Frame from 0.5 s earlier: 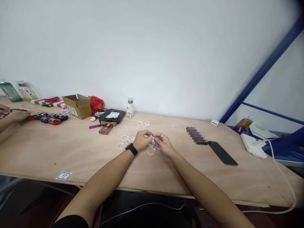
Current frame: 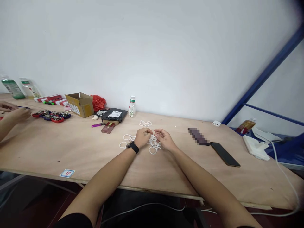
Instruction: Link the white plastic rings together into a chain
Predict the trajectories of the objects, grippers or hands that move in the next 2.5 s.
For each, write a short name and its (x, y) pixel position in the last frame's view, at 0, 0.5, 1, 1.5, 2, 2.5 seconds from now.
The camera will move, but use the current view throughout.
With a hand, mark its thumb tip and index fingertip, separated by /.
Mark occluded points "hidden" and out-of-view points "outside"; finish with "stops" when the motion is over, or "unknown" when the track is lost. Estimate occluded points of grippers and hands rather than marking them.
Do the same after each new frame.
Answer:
white plastic ring: (148, 124) (150, 125) (151, 127) (153, 129) stops
left hand: (149, 134)/(152, 134) (152, 139)/(154, 139) (156, 136)/(157, 131) (158, 138)/(156, 140) (156, 137)/(154, 138) (153, 136)/(154, 134)

